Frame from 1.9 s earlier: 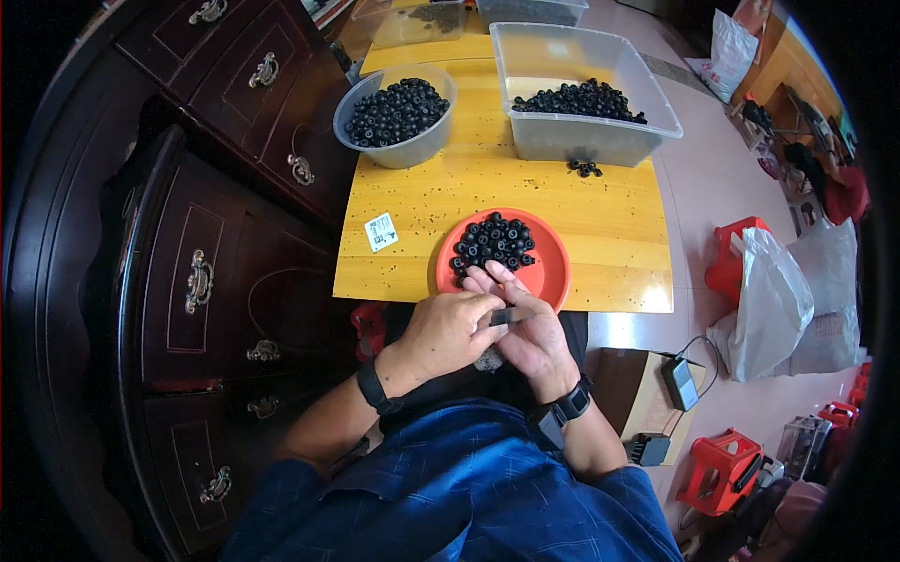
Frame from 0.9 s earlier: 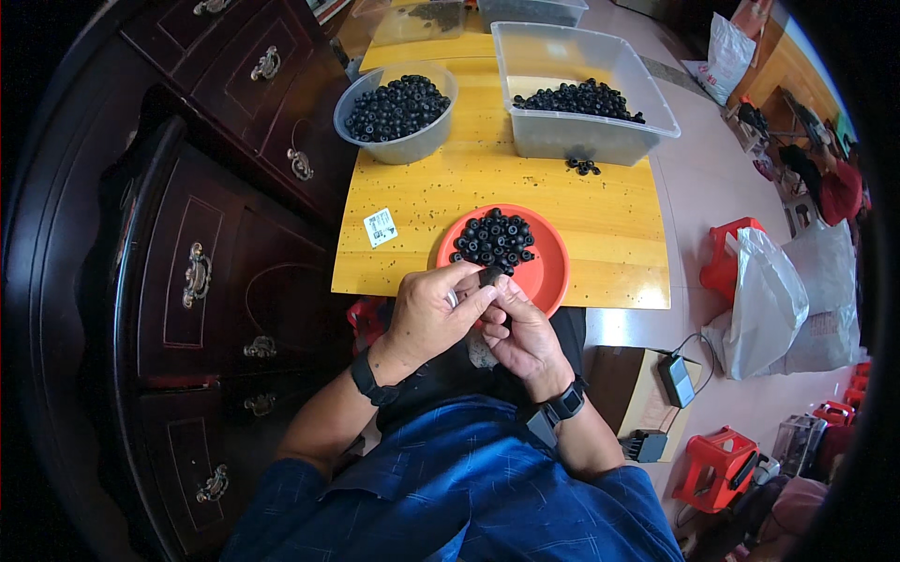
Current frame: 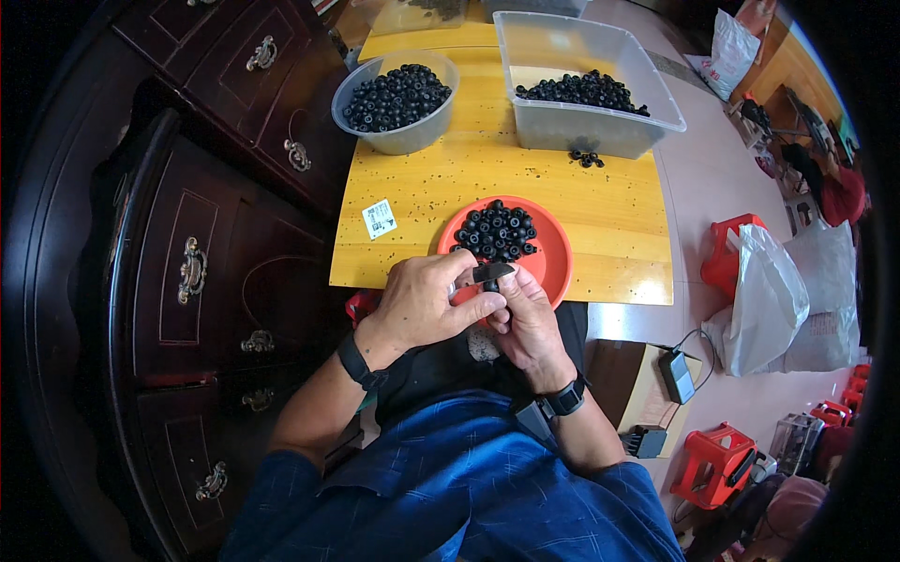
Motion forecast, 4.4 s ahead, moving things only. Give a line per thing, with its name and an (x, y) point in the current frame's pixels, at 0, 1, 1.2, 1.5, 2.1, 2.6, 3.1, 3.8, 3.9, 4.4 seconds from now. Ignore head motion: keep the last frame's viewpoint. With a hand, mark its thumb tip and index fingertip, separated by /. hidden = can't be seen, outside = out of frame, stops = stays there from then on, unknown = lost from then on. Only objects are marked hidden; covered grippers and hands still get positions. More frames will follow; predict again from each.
small white-handled knife: (472, 277) (475, 275) (475, 273) (476, 274) (480, 279) (399, 148) (504, 305) (461, 267) (458, 272) (466, 265)
small black plastic cap: hidden hidden hidden hidden hidden (517, 306) (509, 298) (496, 285) stops
left hand: (496, 299)/(476, 274) (506, 296)/(475, 279) (507, 294)/(474, 276) (504, 296)/(475, 278) (504, 294)/(490, 274) (440, 156)/(421, 137) (512, 314)/(515, 292) (491, 280)/(498, 275) (490, 279)/(497, 273) (491, 282)/(483, 282)
right hand: (509, 269)/(497, 276) (506, 270)/(496, 276) (505, 271)/(496, 279) (505, 271)/(496, 278) (506, 270)/(498, 275) (525, 265)/(504, 262) (528, 258)/(497, 254) (514, 275)/(498, 281) stops

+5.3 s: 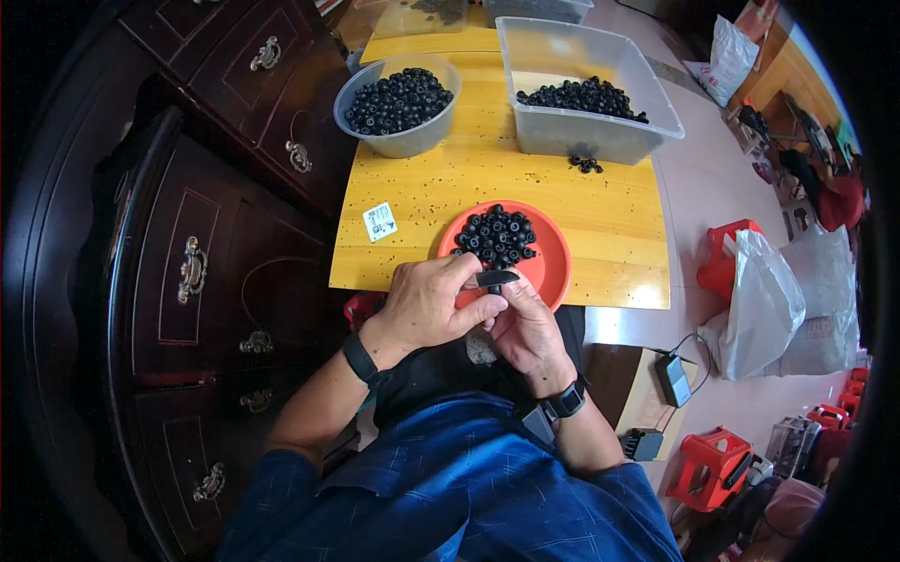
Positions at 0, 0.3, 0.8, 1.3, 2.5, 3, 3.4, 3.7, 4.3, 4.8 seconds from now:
small white-handled knife: (474, 281) (474, 283) (482, 281) (495, 272) (443, 243) (440, 242) hidden hidden hidden hidden
left hand: (502, 304)/(479, 277) (503, 302)/(474, 285) (504, 294)/(486, 280) (505, 283)/(495, 270) (452, 260)/(441, 256) (451, 253)/(439, 252) (448, 250)/(435, 252) (445, 251)/(440, 248) (448, 253)/(435, 256) (448, 256)/(435, 259)
right hand: (509, 275)/(500, 278) (507, 278)/(498, 280) (506, 274)/(502, 277) (512, 272)/(506, 272) (493, 290)/(493, 256) (500, 299)/(512, 271) (511, 264)/(516, 254) (513, 240)/(514, 236) (519, 243)/(518, 239) (515, 253)/(516, 245)

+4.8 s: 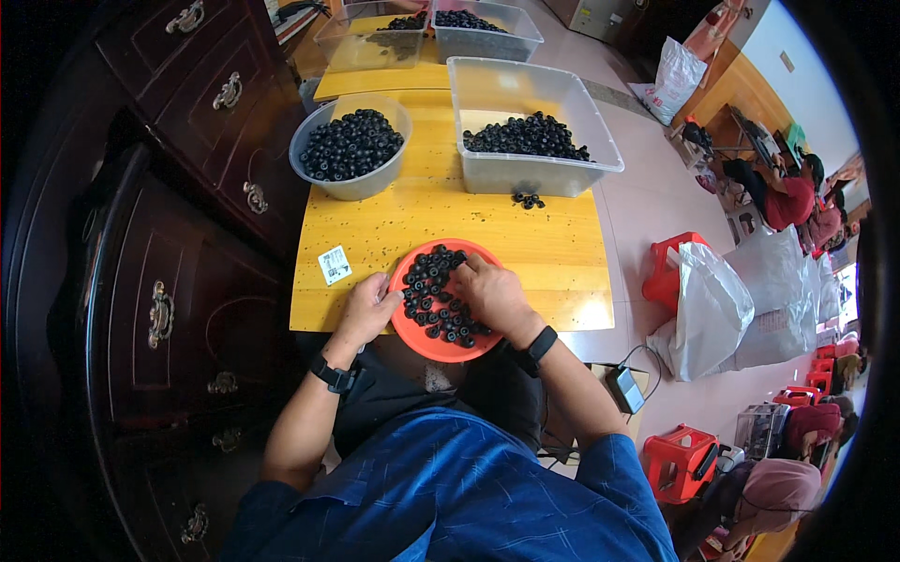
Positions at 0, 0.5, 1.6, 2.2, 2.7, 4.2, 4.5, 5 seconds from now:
small white-handled knife: hidden (416, 291) (417, 288) (409, 267) (429, 256) (493, 241) (493, 215) (510, 237)
small black plastic cap: hidden (440, 292) (523, 206) (529, 205) (518, 224) (511, 260) (530, 253) (537, 262)
left hand: (400, 294)/(387, 296) (430, 298)/(421, 291) (431, 297)/(425, 301) (423, 275)/(420, 279) (439, 267)/(434, 269) (505, 264)/(490, 257) (498, 227)/(487, 217) (531, 227)/(523, 218)
right hand: (463, 288)/(464, 280) (449, 292)/(453, 288) (520, 212)/(529, 206) (525, 209)/(534, 204) (519, 227)/(522, 221) (522, 262)/(511, 254) (540, 254)/(527, 243) (548, 266)/(538, 251)

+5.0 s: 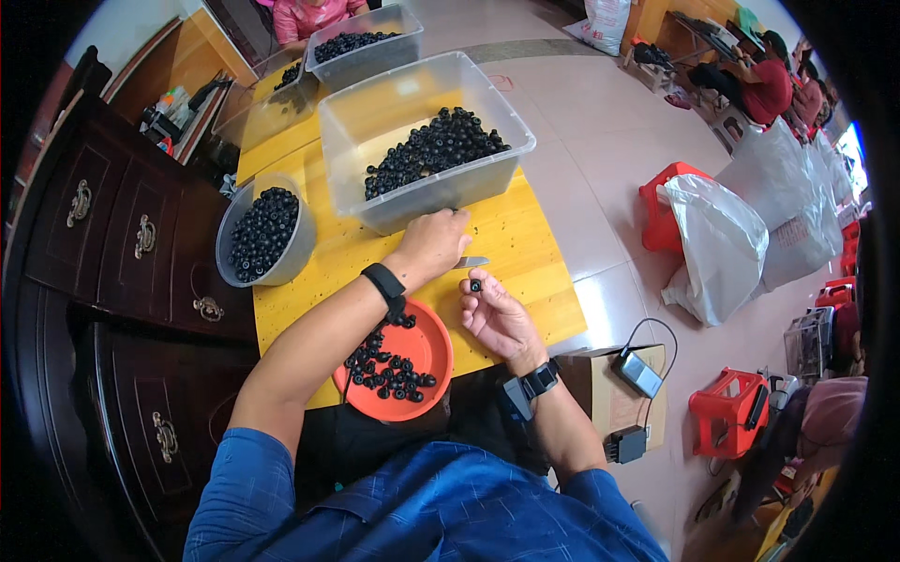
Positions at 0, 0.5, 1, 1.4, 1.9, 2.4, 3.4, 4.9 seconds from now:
small black plastic cap: (475, 285) (477, 284) (464, 282) (415, 325) (389, 342) (384, 348) (378, 355) (378, 377)
left hand: (467, 241)/(458, 234) (461, 231)/(460, 229) (430, 258)/(429, 253) (390, 331)/(394, 318) (379, 355)/(378, 338) (376, 360)/(373, 345) (378, 371)/(369, 359) (387, 397)/(379, 376)
right hand: (488, 286)/(474, 272) (491, 283)/(476, 271) (478, 284)/(463, 272) (431, 322)/(413, 315) (405, 335)/(392, 329) (400, 337)/(388, 334) (391, 342)/(385, 340) (384, 363)/(387, 358)

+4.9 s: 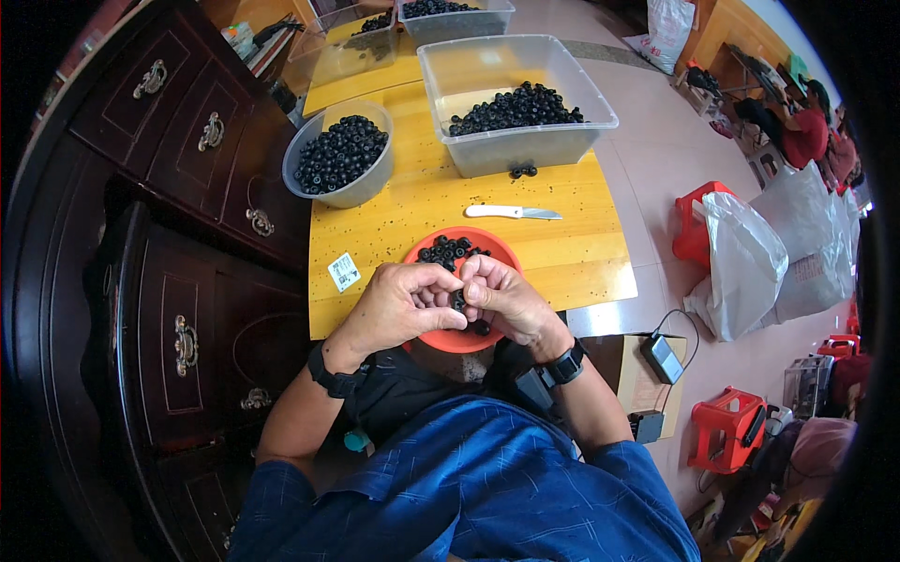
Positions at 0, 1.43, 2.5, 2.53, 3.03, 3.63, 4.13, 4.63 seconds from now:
small black plastic cap: hidden hidden (567, 227) (565, 229) (563, 242) (556, 242) (533, 214) (535, 222)
left hand: (462, 321)/(459, 298) (445, 291)/(441, 289) (496, 204)/(498, 185) (505, 201)/(507, 180) (523, 194)/(523, 177) (517, 199)/(515, 193) (528, 218)/(527, 207) (506, 200)/(506, 180)
right hand: (468, 284)/(468, 282) (470, 399)/(460, 389) (583, 216)/(562, 220) (579, 219)/(559, 222) (573, 235)/(555, 235) (566, 232)/(551, 233) (543, 213)/(531, 220) (538, 217)/(529, 230)

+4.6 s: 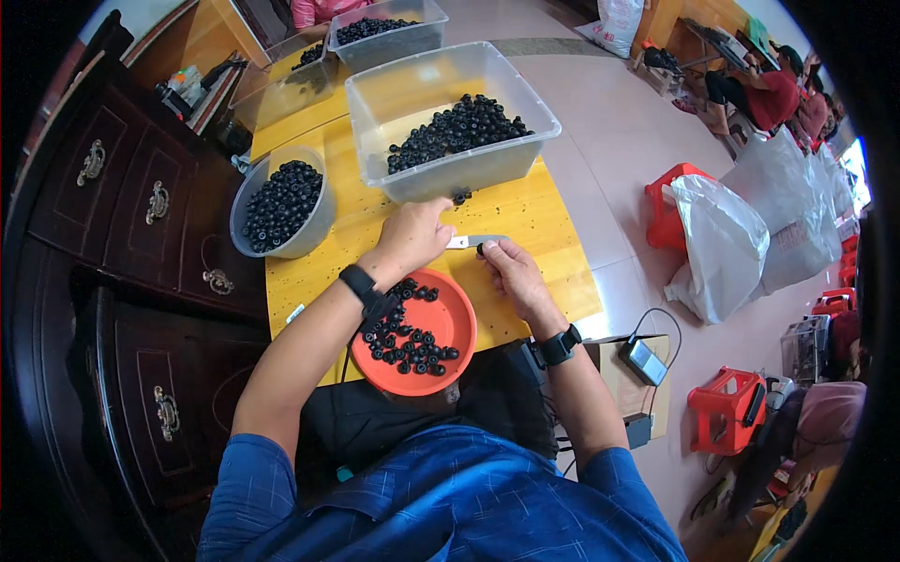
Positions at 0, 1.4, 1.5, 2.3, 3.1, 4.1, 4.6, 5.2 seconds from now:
small black plastic cap: (482, 249) (476, 216) stops
small black plastic cap: hidden hidden hidden (448, 332) (422, 336) (411, 338) (414, 347) (416, 360)
left hand: (451, 229)/(449, 207) (407, 320)/(405, 316) (408, 319)/(405, 315) (423, 337)/(423, 333) (406, 343)/(404, 327) (396, 346)/(397, 333) (404, 355)/(405, 342) (418, 378)/(423, 349)
right hand: (485, 243)/(478, 257) (520, 246)/(506, 235) (520, 251)/(506, 242) (460, 333)/(444, 319) (435, 328)/(416, 326) (431, 325)/(405, 327) (426, 332)/(413, 333) (424, 341)/(430, 337)

